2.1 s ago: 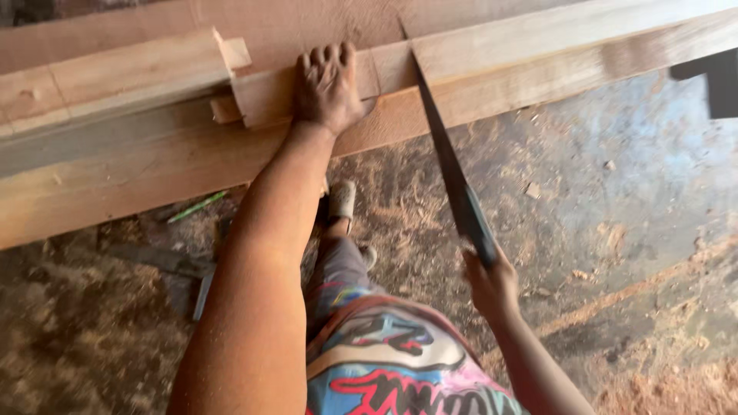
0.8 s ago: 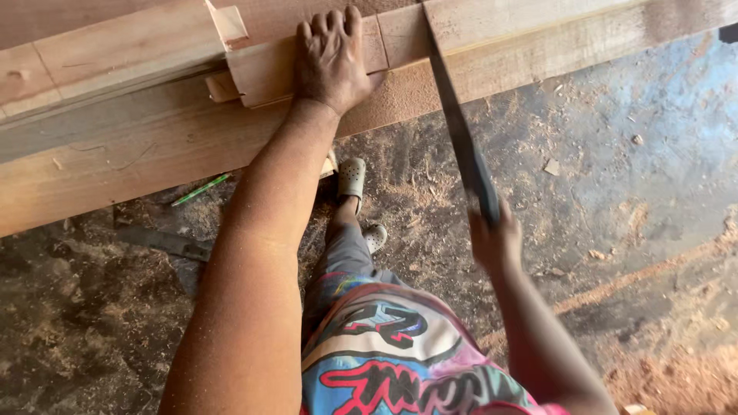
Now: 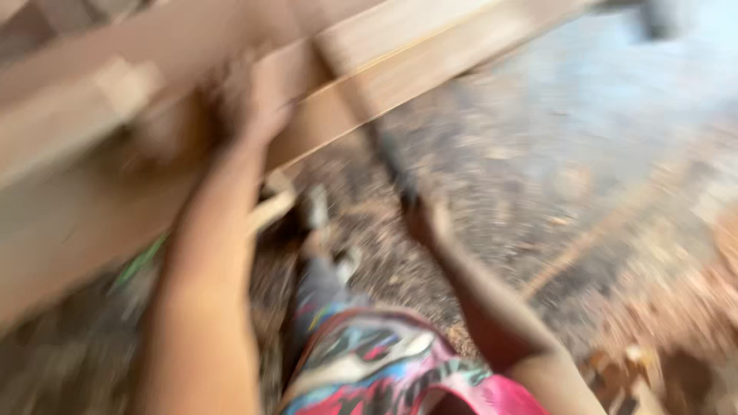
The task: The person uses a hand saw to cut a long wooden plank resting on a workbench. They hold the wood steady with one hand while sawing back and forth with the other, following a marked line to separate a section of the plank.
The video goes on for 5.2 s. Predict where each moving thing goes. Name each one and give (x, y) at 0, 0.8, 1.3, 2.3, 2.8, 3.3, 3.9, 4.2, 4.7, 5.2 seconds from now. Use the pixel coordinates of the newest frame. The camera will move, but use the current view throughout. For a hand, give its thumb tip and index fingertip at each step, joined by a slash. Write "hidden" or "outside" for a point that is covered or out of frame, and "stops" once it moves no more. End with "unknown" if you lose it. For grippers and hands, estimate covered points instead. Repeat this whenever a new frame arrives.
hand saw with dark handle: (371, 129) (332, 116) (363, 119) (397, 182) (384, 159) (374, 144) (383, 167) (340, 87) (434, 104) (462, 73)
long wooden plank: (432, 12) outside outside (455, 11) (413, 23) (415, 30) (432, 25) (447, 9) outside (476, 12)
left hand: (283, 92)/(251, 49) (265, 121)/(234, 87) (274, 86)/(236, 36) (295, 109)/(245, 53) (278, 90)/(234, 27) (280, 94)/(242, 35) (293, 105)/(243, 42) (265, 106)/(244, 52) (282, 134)/(241, 68) (269, 136)/(246, 92)
right hand: (407, 194)/(409, 185) (372, 194)/(370, 197) (397, 189)/(399, 183) (422, 243)/(423, 239) (412, 223)/(414, 215) (402, 203)/(404, 205) (410, 230)/(410, 226) (367, 149)/(368, 150) (446, 193)/(444, 188) (471, 164)/(468, 164)

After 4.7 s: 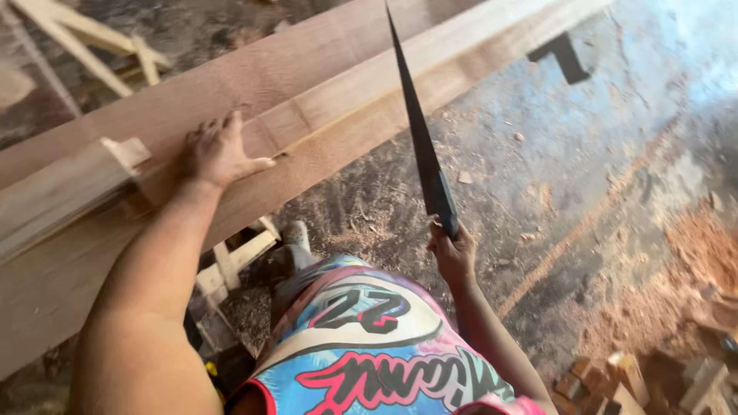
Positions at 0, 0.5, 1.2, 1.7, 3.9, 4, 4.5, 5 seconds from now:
hand saw with dark handle: (422, 141) (447, 112) (447, 127) (426, 122) (440, 127) (444, 117) (503, 115) (429, 123)
long wooden plank: (444, 44) (458, 61) (445, 60) (492, 62) (557, 41) stops
short wooden plank with tenon ends: (40, 202) (40, 202) (40, 202) (40, 202) hidden (265, 117) (411, 110) (412, 90)
left hand: (276, 170)/(237, 108) (263, 172)/(241, 130) (276, 186)/(246, 152) (278, 193)/(247, 142) unknown
right hand: (436, 225)/(434, 220) (458, 196)/(456, 196) (450, 205)/(451, 200) (435, 192)/(434, 194) (463, 195)/(460, 198) (467, 196)/(465, 196) (509, 209)/(506, 203) (483, 205)/(478, 191)

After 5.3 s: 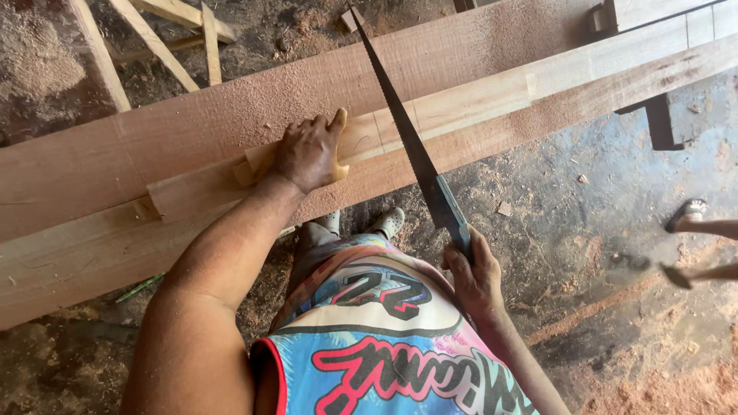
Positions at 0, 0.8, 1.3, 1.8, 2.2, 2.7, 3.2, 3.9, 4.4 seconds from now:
hand saw with dark handle: (417, 156) (427, 164) (432, 182) (426, 148) (420, 133) (432, 125) (438, 159) (429, 124) (428, 117)
short wooden plank with tenon ends: (392, 127) (410, 108) (412, 105) (415, 110) (420, 126) (433, 106) (423, 101) (421, 99) (428, 104)
left hand: (346, 172)/(339, 108) (382, 87)/(366, 105) (377, 90)/(367, 99) (398, 89)/(378, 105) (406, 105)/(377, 86) (403, 92)/(383, 93) (390, 95)/(380, 91) (395, 93)/(383, 89) (384, 97)/(385, 89)
right hand: (455, 249)/(457, 227) (455, 245)/(457, 221) (465, 280)/(468, 262) (458, 241)/(457, 233) (440, 203)/(443, 203) (454, 206)/(454, 201) (463, 241)/(465, 236) (447, 197)/(448, 200) (443, 185)/(443, 185)

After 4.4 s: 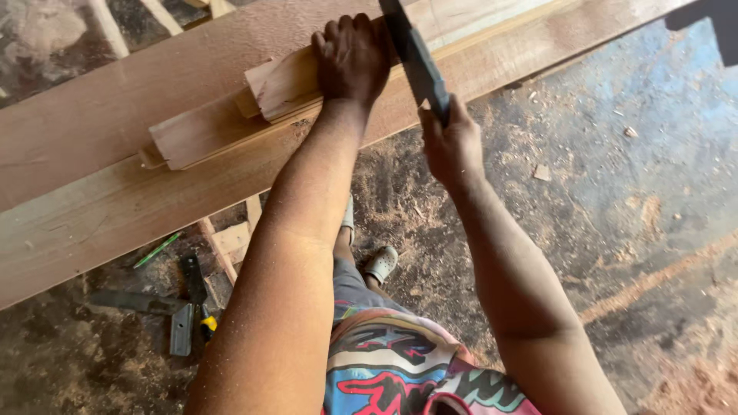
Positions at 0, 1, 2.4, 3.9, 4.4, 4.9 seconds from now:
hand saw with dark handle: (408, 48) (412, 73) (437, 152) (424, 97) (420, 71) (407, 44)
left hand: (362, 34)/(362, 26) (359, 44)/(358, 29) (370, 36)/(357, 36) (374, 33)/(370, 26) (385, 39)/(379, 33) (374, 43)/(371, 34)
right hand: (431, 123)/(433, 125) (458, 155)/(448, 154) (461, 234)/(466, 225) (452, 181)/(453, 178) (445, 155)/(451, 153) (435, 127)/(439, 129)

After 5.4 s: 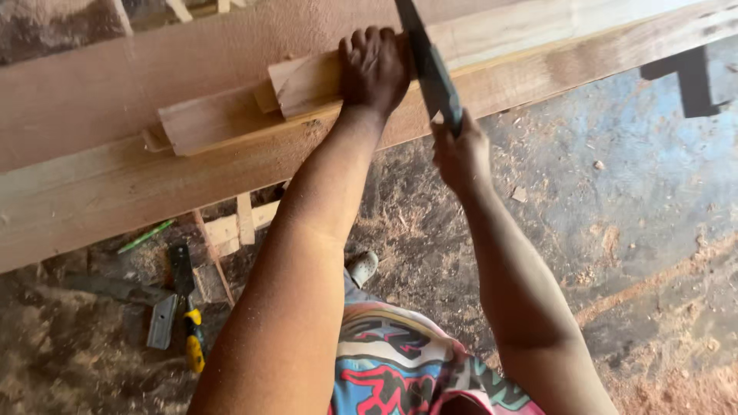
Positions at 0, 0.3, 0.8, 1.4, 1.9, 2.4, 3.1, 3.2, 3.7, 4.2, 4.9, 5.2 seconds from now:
hand saw with dark handle: (423, 55) (453, 190) (460, 196) (456, 178) (458, 197) (460, 194) (435, 109) (424, 62) (427, 79) (434, 100) (427, 88) (449, 171)
short wooden plank with tenon ends: (424, 53) (405, 63) (413, 60) (411, 52) (414, 62) (410, 53) (418, 46) (431, 48) (428, 55) (426, 53) (418, 49) (411, 58)
left hand: (388, 45)/(386, 32) (389, 52)/(377, 48) (392, 50)/(379, 48) (394, 43)/(379, 46) (391, 55)/(381, 52) (388, 54)/(376, 50) (388, 49)/(381, 35) (384, 48)/(384, 31) (390, 58)/(387, 44) (394, 44)/(382, 28) (387, 46)/(379, 37) (390, 56)/(375, 46)
right hand: (442, 131)/(445, 127) (475, 253)/(481, 240) (478, 259)/(482, 244) (481, 243)/(489, 229) (477, 260)/(483, 249) (480, 265)/(486, 257) (460, 189)/(468, 182) (438, 134)/(442, 132) (446, 160)/(451, 158) (457, 185)/(461, 180) (446, 162)/(447, 160) (474, 249)/(479, 229)

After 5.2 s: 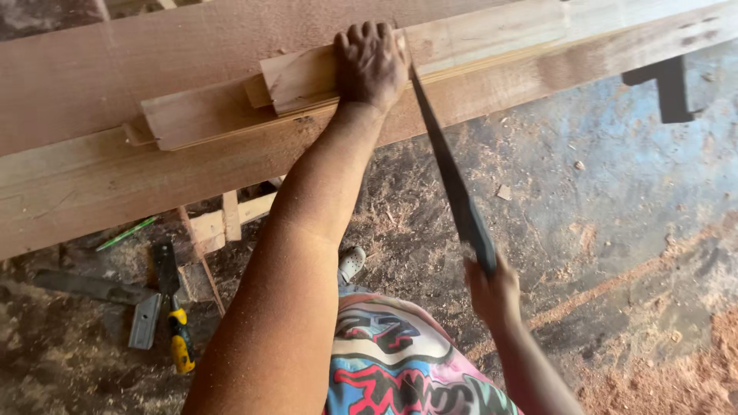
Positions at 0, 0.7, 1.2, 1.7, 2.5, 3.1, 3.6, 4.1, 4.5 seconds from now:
hand saw with dark handle: (451, 173) (425, 84) (406, 79) (389, 52) (385, 35) (387, 42) (384, 43) stops
short wooden plank with tenon ends: (420, 51) (423, 51) (399, 54) (399, 56) (401, 46) stops
left hand: (399, 46)/(383, 33) (392, 43)/(384, 31) (384, 42)/(365, 42) (372, 52)/(356, 32) (363, 49)/(391, 4) (365, 52)/(391, 7) (363, 52)/(388, 11) stops
right hand: (472, 255)/(477, 234) (442, 168)/(444, 164) (428, 179)/(422, 172) (394, 150)/(397, 152) (393, 131)/(394, 139) stops

